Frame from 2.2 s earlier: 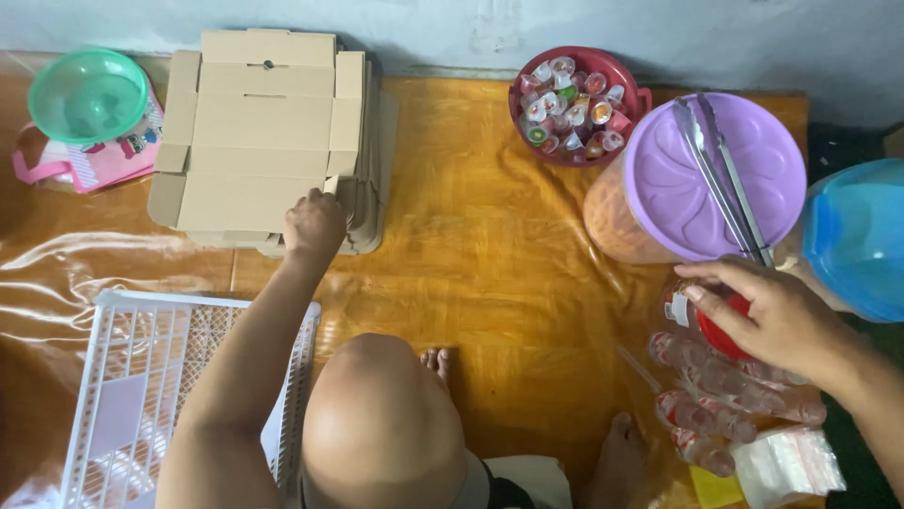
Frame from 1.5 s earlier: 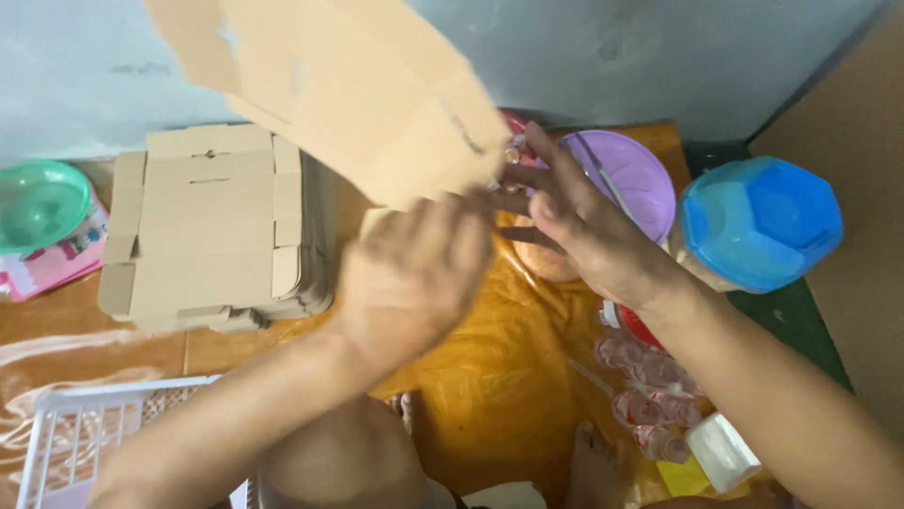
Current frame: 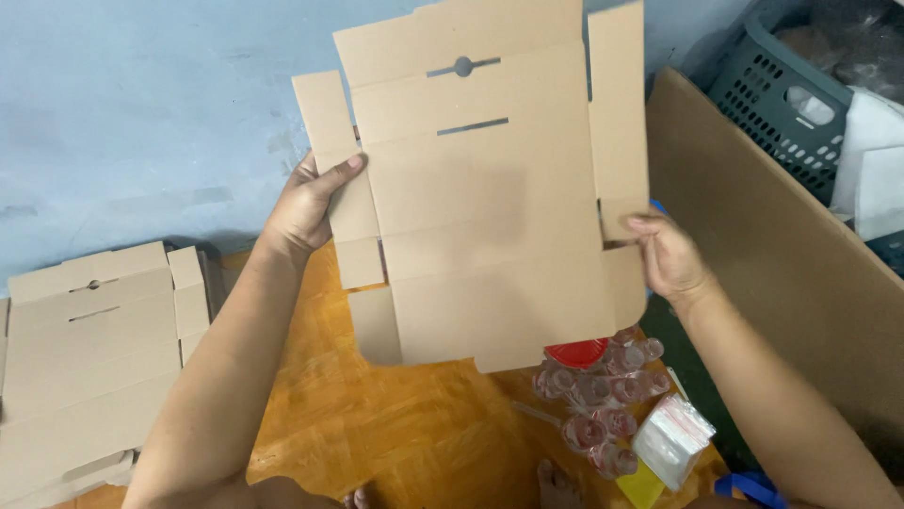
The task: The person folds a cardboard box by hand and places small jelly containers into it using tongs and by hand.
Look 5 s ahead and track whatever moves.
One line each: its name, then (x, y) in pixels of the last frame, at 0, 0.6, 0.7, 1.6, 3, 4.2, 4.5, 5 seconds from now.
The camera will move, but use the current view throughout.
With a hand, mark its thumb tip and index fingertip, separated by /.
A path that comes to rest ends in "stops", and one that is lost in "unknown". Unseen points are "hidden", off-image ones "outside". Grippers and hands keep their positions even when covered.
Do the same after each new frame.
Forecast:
brown folding cardboard box: (480, 191) (495, 225) (490, 221) (498, 242) (498, 262) (490, 283) (488, 290) (489, 295)
left hand: (368, 155)/(357, 137) (392, 174)/(389, 145) (392, 169)/(384, 138) (386, 151)/(404, 175) (429, 162)/(391, 159) (428, 200)/(420, 198) (431, 196)/(429, 190) (424, 198)/(420, 189)
right hand: (632, 217)/(620, 199) (650, 173)/(647, 151) (628, 194)/(633, 166) (626, 161)/(608, 154) (600, 187)/(601, 169) (585, 184)/(590, 186) (579, 182)/(582, 186) (574, 194)/(572, 189)

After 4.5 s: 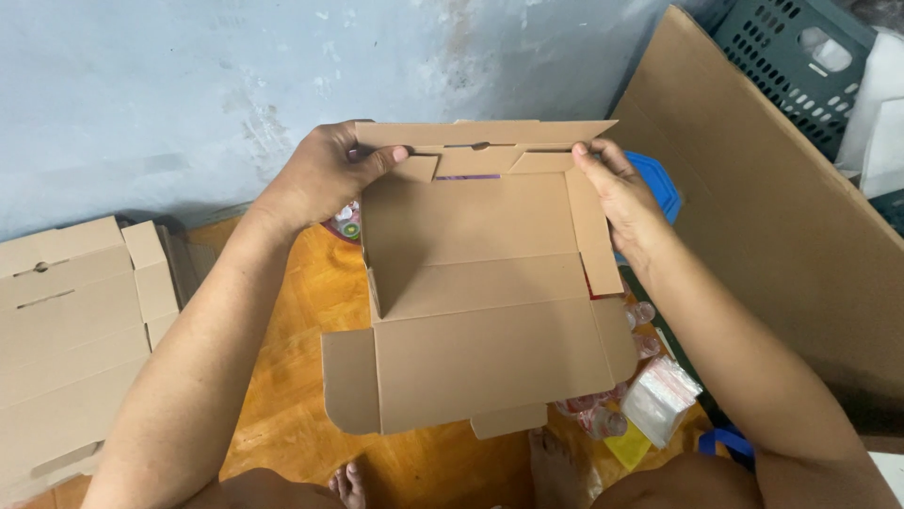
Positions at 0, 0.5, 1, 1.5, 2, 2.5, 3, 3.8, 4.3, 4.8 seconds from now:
brown folding cardboard box: (477, 269) (478, 274) (486, 275) (495, 285) (506, 302) (504, 299) (507, 299) (511, 301) (505, 297) (500, 297)
left hand: (411, 167)/(408, 159) (403, 168)/(399, 157) (415, 181)/(418, 174) (419, 184)/(446, 167) (397, 218)/(455, 193) (395, 226)/(450, 188) (381, 232)/(440, 197) (400, 257)/(433, 191) (425, 226)/(434, 192) (453, 250)/(441, 202)
right hand: (577, 146)/(579, 149) (571, 160)/(568, 153) (561, 159)/(574, 161) (553, 168)/(561, 155) (554, 192)/(556, 162) (557, 175)/(551, 158) (563, 164)/(546, 159) (559, 164)/(556, 152) (555, 164)/(551, 151) (535, 170)/(533, 160)

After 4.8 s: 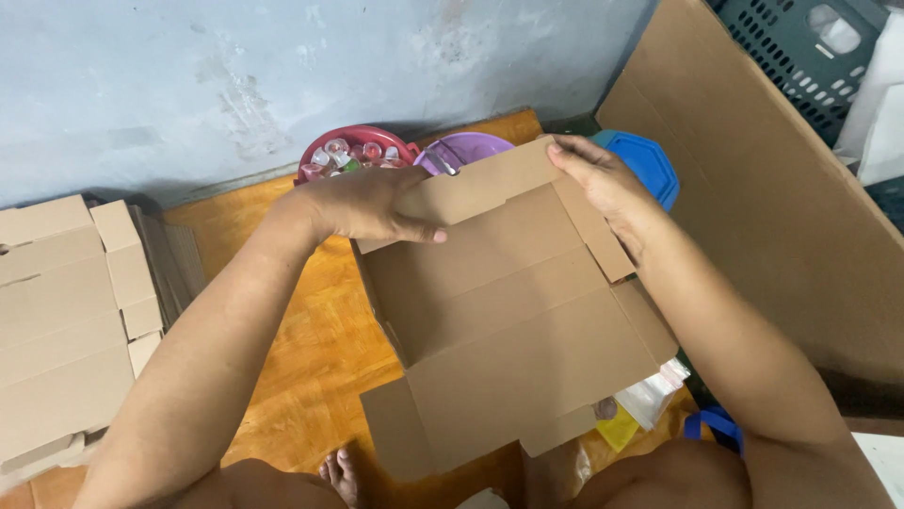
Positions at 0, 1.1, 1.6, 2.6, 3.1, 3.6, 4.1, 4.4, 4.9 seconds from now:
brown folding cardboard box: (499, 286) (488, 262) (473, 266) (469, 245) (518, 169) (473, 182) (491, 185) (500, 177) (475, 167)
left hand: (451, 237)/(437, 185) (440, 201)/(416, 165) (413, 191)/(405, 163) (432, 140)/(399, 85) (409, 184)/(396, 95) (388, 128)/(363, 109) (394, 158)/(376, 118) (394, 134)/(367, 104) (353, 111)/(364, 126)
right hand: (538, 152)/(535, 141) (563, 135)/(554, 142) (547, 137)/(540, 143) (580, 129)/(553, 129) (673, 96)/(636, 96) (628, 184)/(612, 101) (594, 173)/(617, 102) (602, 160)/(632, 94) (621, 161)/(618, 112)

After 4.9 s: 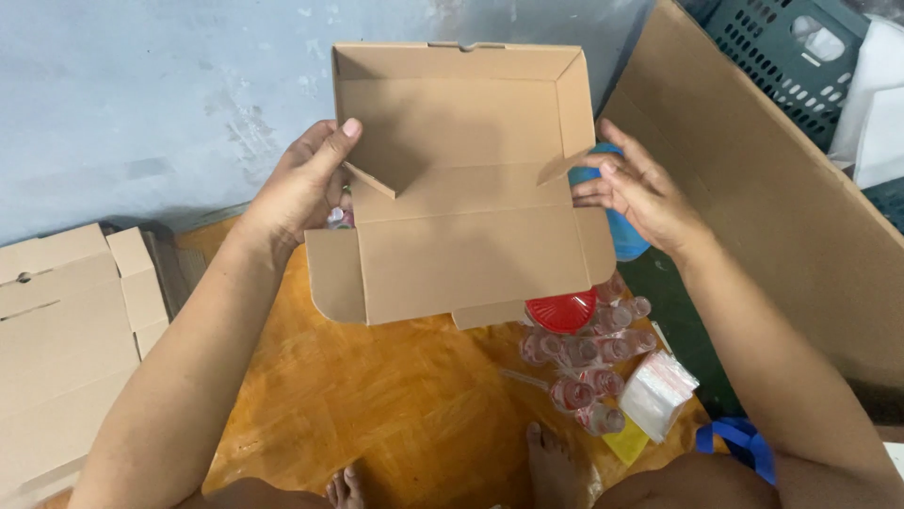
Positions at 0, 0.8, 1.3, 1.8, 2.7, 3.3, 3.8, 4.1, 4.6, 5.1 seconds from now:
brown folding cardboard box: (466, 180) (473, 155) (489, 186) (504, 162) (558, 130) (522, 172) (520, 237) (518, 249) (478, 159) (470, 144)
left hand: (349, 133)/(361, 146) (320, 110)/(340, 135) (341, 121)/(368, 144) (347, 129)/(357, 120) (327, 136)/(426, 130) (433, 213)/(428, 152) (397, 218)/(421, 150) (421, 208)/(430, 213) (355, 128)/(358, 153) (355, 123)/(366, 144)
right hand: (607, 169)/(603, 123) (616, 176)/(661, 103) (627, 218)/(661, 111) (615, 165)/(691, 86) (677, 143)/(680, 122) (634, 141)/(630, 146) (627, 171)/(611, 156) (609, 180)/(601, 183) (729, 118)/(660, 104) (570, 161)/(559, 146)

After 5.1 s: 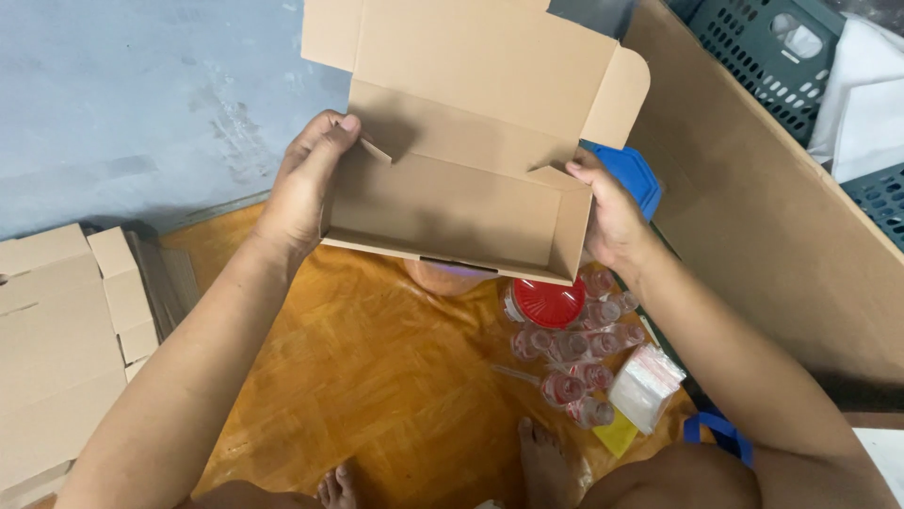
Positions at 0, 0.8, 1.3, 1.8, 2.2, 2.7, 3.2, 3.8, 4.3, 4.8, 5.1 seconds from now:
brown folding cardboard box: (469, 141) (477, 144) (454, 128) (453, 136) (455, 143) (457, 144) (455, 145) (455, 146) (459, 135) (465, 130) (463, 128)
left hand: (355, 120)/(366, 141) (351, 108)/(354, 113) (327, 97)/(332, 120) (334, 104)/(338, 126) (339, 107)/(343, 127) (340, 102)/(345, 124) (334, 98)/(348, 126) (333, 101)/(341, 111) (327, 107)/(299, 82) (343, 105)/(339, 103) (345, 119)/(351, 89)
right hand: (567, 159)/(555, 143) (611, 138)/(594, 139) (626, 137)/(598, 116) (588, 149)/(585, 142) (575, 164)/(576, 121) (578, 143)/(564, 118) (570, 139)/(556, 120) (568, 148)/(565, 120) (573, 142)/(570, 119) (566, 147)/(560, 136) (566, 145)/(561, 137)

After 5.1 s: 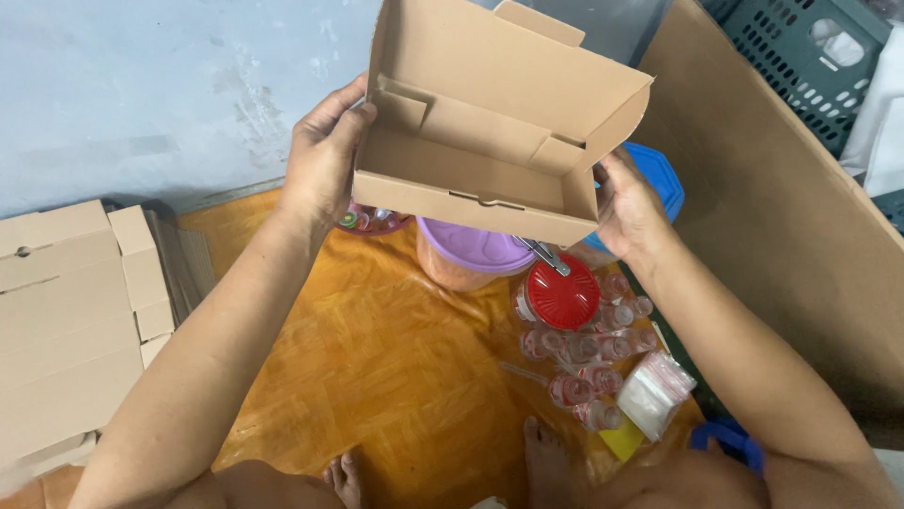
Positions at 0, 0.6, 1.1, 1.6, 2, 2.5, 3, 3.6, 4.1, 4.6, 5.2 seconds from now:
brown folding cardboard box: (487, 122) (486, 125) (478, 145) (472, 168) (474, 180) (447, 176) (401, 172) (299, 246) (312, 289) (347, 354) (360, 354)
left hand: (369, 106)/(376, 77) (358, 119)/(367, 94) (350, 102)/(350, 60) (354, 118)/(362, 108) (378, 119)/(386, 135) (333, 121)/(345, 130) (319, 137)/(313, 143) (207, 253)/(203, 260) (235, 283)/(239, 288) (313, 330)/(295, 324) (363, 368)/(321, 319)
right hand: (591, 144)/(587, 136) (593, 143)/(588, 132) (595, 148)/(575, 133) (594, 143)/(578, 135) (589, 157)/(584, 129) (568, 153)/(554, 130) (507, 151)/(499, 131) (467, 274)/(463, 244) (601, 326)/(585, 306) (616, 351)/(601, 335) (560, 376)/(544, 360)

